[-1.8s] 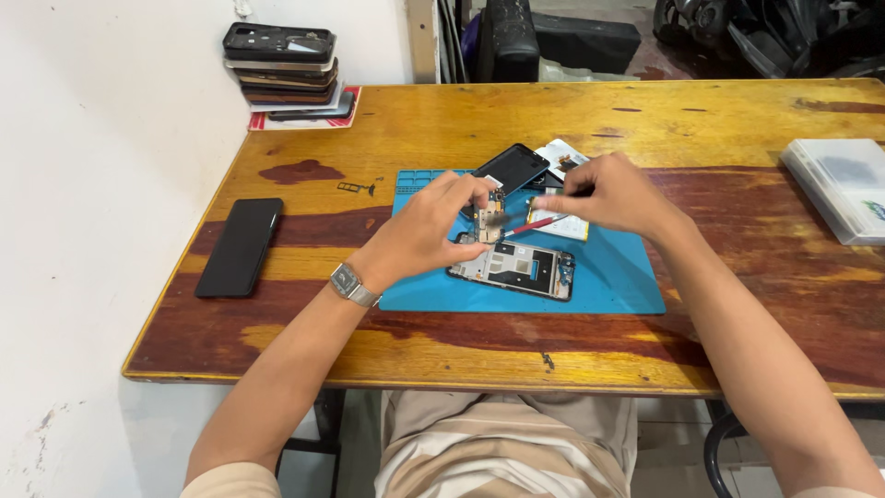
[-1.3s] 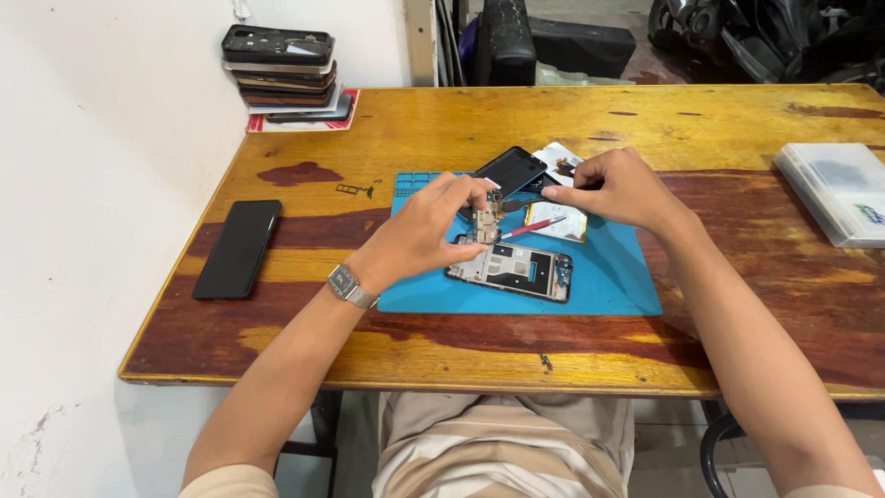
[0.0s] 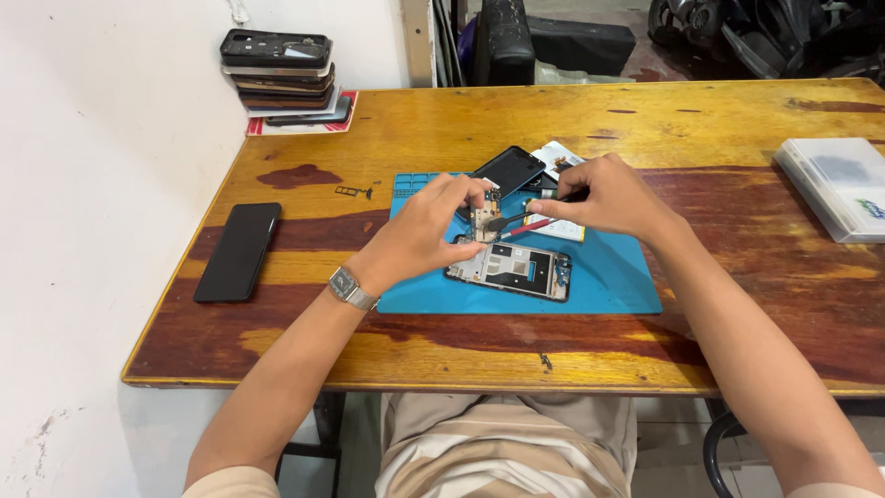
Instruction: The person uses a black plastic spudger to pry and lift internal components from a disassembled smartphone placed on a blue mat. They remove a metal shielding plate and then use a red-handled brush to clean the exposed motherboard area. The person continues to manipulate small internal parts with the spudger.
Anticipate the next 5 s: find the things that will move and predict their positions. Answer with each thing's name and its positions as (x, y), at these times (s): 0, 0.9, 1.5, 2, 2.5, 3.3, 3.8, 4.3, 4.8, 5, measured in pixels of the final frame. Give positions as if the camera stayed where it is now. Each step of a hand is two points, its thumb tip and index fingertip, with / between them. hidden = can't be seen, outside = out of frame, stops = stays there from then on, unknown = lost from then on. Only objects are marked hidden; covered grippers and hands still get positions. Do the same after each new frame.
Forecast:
phone motherboard with metal shields: (485, 217) (488, 215) (485, 217) (484, 217) (481, 215) (485, 211) (471, 181) (472, 186) (480, 214) (492, 212)
small black cleaning brush: (535, 209) (530, 202) (524, 215) (529, 211) (533, 203) (527, 204) (523, 189) (527, 193) (532, 185) (534, 195)
left hand: (481, 247)/(477, 206) (480, 246)/(478, 204) (481, 250)/(480, 205) (481, 249)/(478, 201) (479, 246)/(476, 197) (486, 240)/(473, 195) (442, 163)/(466, 174) (466, 179)/(475, 182) (474, 193)/(477, 214) (485, 198)/(493, 216)
right hand: (536, 213)/(567, 213) (529, 205)/(562, 211) (525, 217)/(557, 225) (530, 209)/(566, 217) (533, 205)/(568, 215) (531, 203)/(565, 216) (527, 189)/(558, 199) (531, 192)/(562, 198) (534, 187)/(563, 195) (528, 197)/(565, 195)

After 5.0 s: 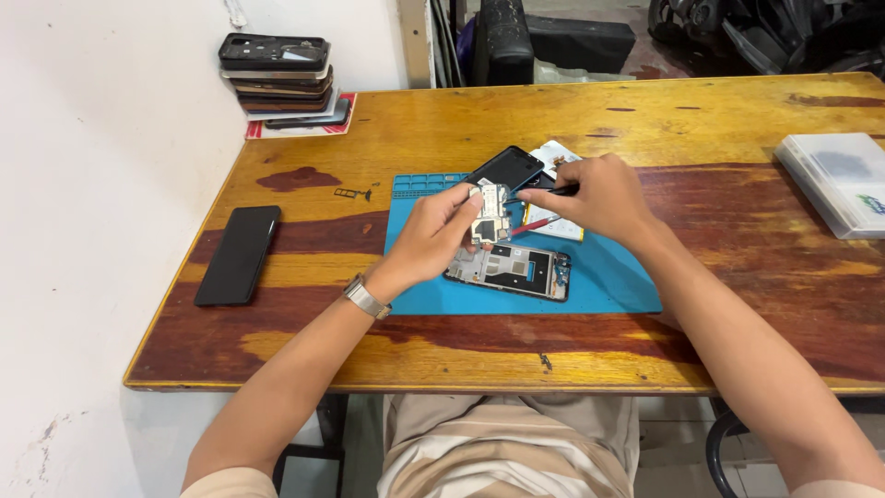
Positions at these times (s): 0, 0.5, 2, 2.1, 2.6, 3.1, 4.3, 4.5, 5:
phone motherboard with metal shields: (488, 213) (482, 207) (479, 208) (482, 210) (480, 213) (482, 209) (476, 200) (473, 198) (475, 191)
small black cleaning brush: (531, 195) (524, 198) (529, 191) (522, 207) (530, 189) (528, 205) (509, 210) (523, 202) (518, 202)
left hand: (481, 199)/(489, 216) (492, 232)/(486, 206) (488, 226)/(490, 201) (492, 228)/(491, 210) (495, 242)/(488, 215) (497, 238)/(489, 209) (493, 230)/(482, 201) (489, 228)/(474, 202) (489, 223)/(471, 204)
right hand: (525, 197)/(562, 195) (528, 198)/(553, 198) (529, 194)/(562, 206) (525, 205)/(556, 216) (531, 193)/(557, 205) (530, 209)/(559, 213) (515, 213)/(551, 226) (525, 204)/(562, 214) (519, 208)/(556, 212)

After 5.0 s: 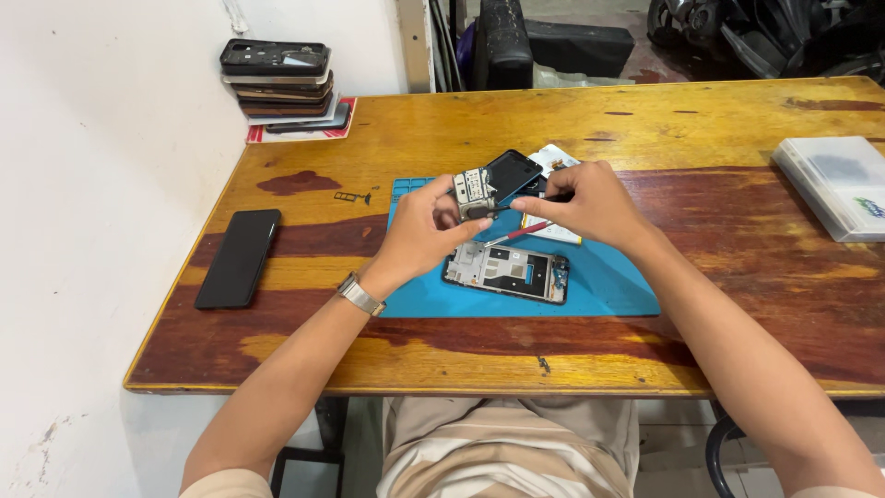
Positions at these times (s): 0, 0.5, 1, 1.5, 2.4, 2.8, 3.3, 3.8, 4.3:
small black cleaning brush: (517, 205) (519, 196) (511, 212) (522, 183) (526, 184) (527, 180) (516, 194) (503, 208) (507, 208)
left hand: (488, 225)/(470, 207) (458, 185)/(465, 195) (459, 188)/(472, 199) (459, 187)/(470, 197) (454, 181)/(471, 193) (458, 184)/(475, 195) (457, 184)/(475, 195) stops
right hand: (518, 210)/(554, 215) (520, 201)/(561, 208) (512, 211)/(550, 217) (523, 188)/(562, 201) (526, 186)/(562, 197) (528, 182)/(562, 197) (518, 193)/(555, 215) (507, 212)/(542, 222) (511, 211)/(548, 220)

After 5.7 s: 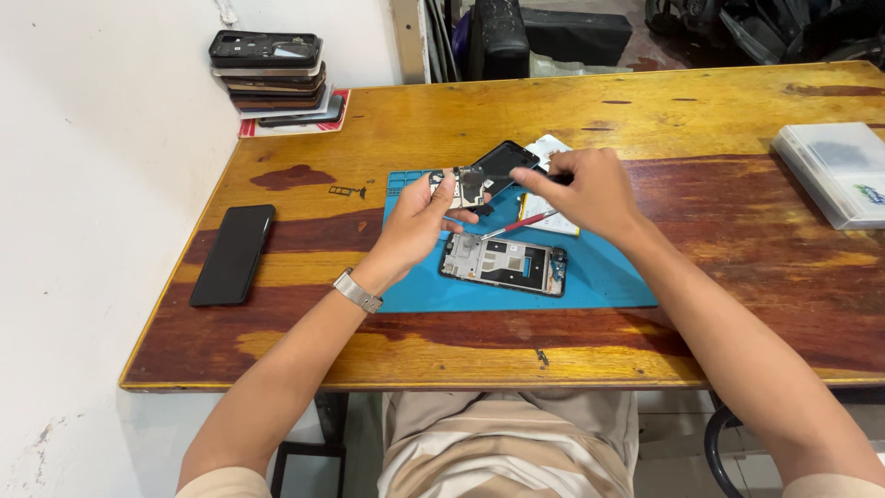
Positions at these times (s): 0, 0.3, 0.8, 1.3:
left hand: (451, 176)/(473, 190) (453, 176)/(475, 189) (454, 178)/(474, 186) (478, 203)/(482, 186)

